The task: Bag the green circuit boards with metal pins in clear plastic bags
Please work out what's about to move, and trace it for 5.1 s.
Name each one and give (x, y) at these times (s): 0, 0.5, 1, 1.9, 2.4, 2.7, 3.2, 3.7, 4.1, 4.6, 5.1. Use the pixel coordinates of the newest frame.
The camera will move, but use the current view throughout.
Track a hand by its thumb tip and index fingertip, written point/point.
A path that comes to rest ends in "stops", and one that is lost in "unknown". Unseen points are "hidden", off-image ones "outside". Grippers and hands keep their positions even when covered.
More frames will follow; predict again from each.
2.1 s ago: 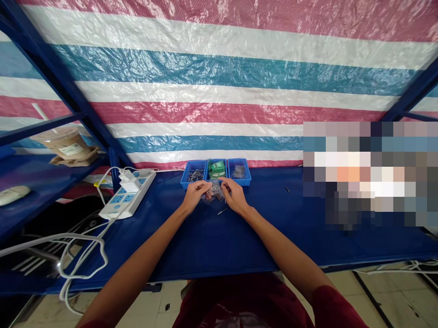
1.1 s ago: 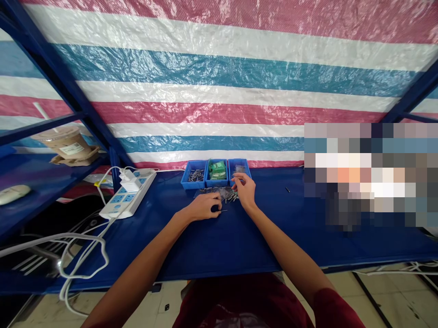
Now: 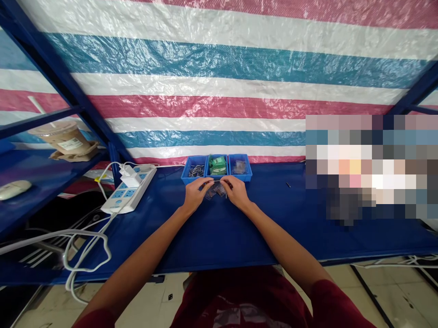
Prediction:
metal pin: (217, 181) (216, 182) (217, 181) (217, 183) (218, 182) (215, 185) (200, 169) hidden hidden hidden hidden
left hand: (212, 183)/(213, 182) (211, 182)/(212, 184) (212, 182)/(213, 182) (213, 184)/(213, 183) (213, 182)/(215, 180) (213, 183)/(213, 178) (196, 169)/(197, 175) (211, 192)/(209, 187) (206, 196)/(206, 193) (205, 191)/(207, 193) (210, 182)/(212, 182)

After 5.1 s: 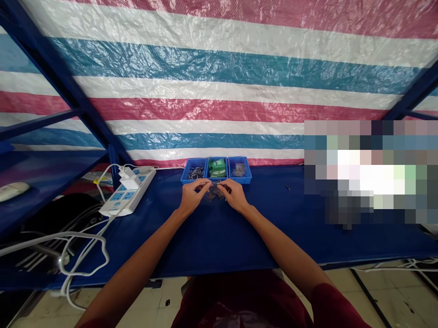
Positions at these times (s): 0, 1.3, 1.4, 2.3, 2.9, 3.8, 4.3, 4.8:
left hand: (210, 185)/(211, 184) (212, 187)/(212, 188) (211, 185)/(212, 187) (212, 184)/(215, 185) (214, 187)/(212, 187) (215, 188)/(214, 187) (212, 183)/(209, 174) (215, 188)/(215, 187)
right hand: (218, 186)/(217, 188) (218, 188)/(216, 188) (217, 189)/(215, 189) (221, 184)/(218, 185) (219, 187)/(217, 188) (221, 188)/(220, 191) (223, 185)/(217, 176) (219, 187)/(216, 188)

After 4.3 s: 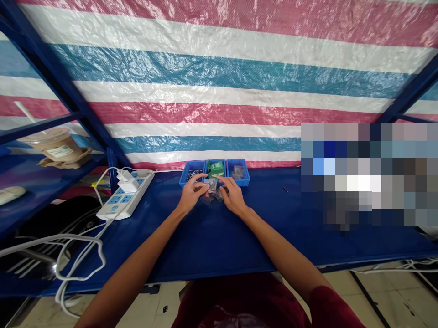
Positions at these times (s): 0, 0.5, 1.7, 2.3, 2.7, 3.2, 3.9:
left hand: (210, 186)/(208, 177) (214, 191)/(213, 190) (213, 191)/(212, 188) (213, 190)/(212, 190) (211, 187)/(208, 186) (211, 187)/(212, 187) (208, 182)/(211, 182)
right hand: (222, 187)/(215, 179) (217, 189)/(214, 191) (217, 191)/(216, 194) (217, 190)/(215, 191) (221, 187)/(216, 185) (219, 187)/(216, 188) (219, 188)/(215, 189)

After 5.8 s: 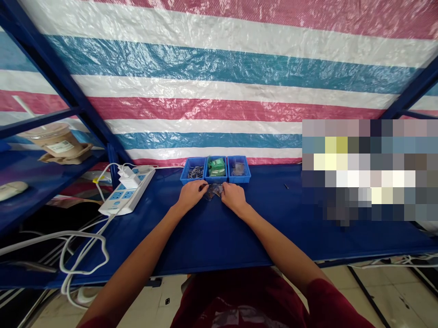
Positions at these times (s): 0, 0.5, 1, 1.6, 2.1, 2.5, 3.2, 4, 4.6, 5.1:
left hand: (207, 186)/(208, 187) (208, 185)/(209, 187) (209, 183)/(210, 182) (212, 185)/(213, 185) (209, 181)/(211, 185) (210, 181)/(211, 185) (210, 182)/(210, 186) (210, 181)/(211, 179) (213, 184)/(216, 183) (210, 181)/(213, 175)
right hand: (225, 192)/(224, 189) (225, 191)/(224, 187) (223, 181)/(221, 182) (222, 180)/(222, 182) (220, 181)/(220, 181) (221, 182)/(219, 183) (220, 182)/(219, 183) (224, 179)/(221, 182) (227, 178)/(223, 180) (217, 185)/(215, 186)

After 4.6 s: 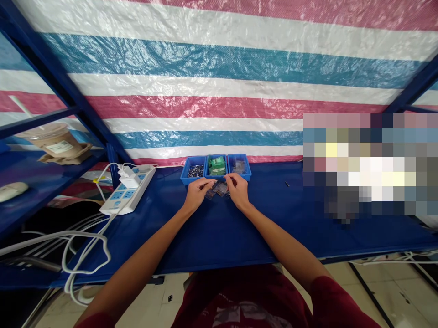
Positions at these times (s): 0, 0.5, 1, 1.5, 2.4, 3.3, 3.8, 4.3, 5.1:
left hand: (214, 183)/(216, 182) (210, 180)/(213, 174) (208, 179)/(210, 179) (213, 192)/(209, 189) (215, 186)/(214, 188) (212, 185)/(214, 185) (209, 185)/(210, 190) (210, 181)/(211, 189) (210, 178)/(210, 189)
right hand: (227, 177)/(223, 179) (217, 184)/(215, 185) (233, 170)/(230, 174) (230, 176)/(228, 179) (217, 184)/(219, 187) (217, 185)/(216, 186) (221, 184)/(214, 179) (216, 188)/(210, 182) (219, 184)/(213, 184)

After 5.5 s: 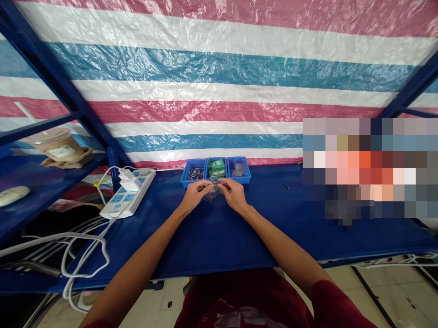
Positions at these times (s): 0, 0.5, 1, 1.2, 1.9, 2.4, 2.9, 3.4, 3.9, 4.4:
small clear plastic bag: (215, 186) (213, 186) (214, 186) (214, 186) (214, 185) (237, 169) (238, 170) hidden hidden hidden
metal pin: hidden hidden hidden hidden hidden hidden (231, 197) (227, 197) (220, 188) (217, 187)
left hand: (214, 186)/(213, 187) (209, 182)/(213, 182) (211, 183)/(210, 180) (209, 183)/(212, 183) (211, 183)/(210, 175) (213, 190)/(213, 190) (213, 190)/(214, 192) (213, 191)/(215, 192) (215, 189)/(216, 188) (213, 186)/(214, 189)
right hand: (221, 184)/(215, 183) (219, 186)/(216, 187) (222, 185)/(214, 181) (219, 185)/(217, 186) (219, 187)/(214, 184) (233, 175)/(232, 170) (236, 198)/(230, 195) (231, 197)/(228, 197) (224, 190)/(222, 190) (220, 188)/(218, 188)

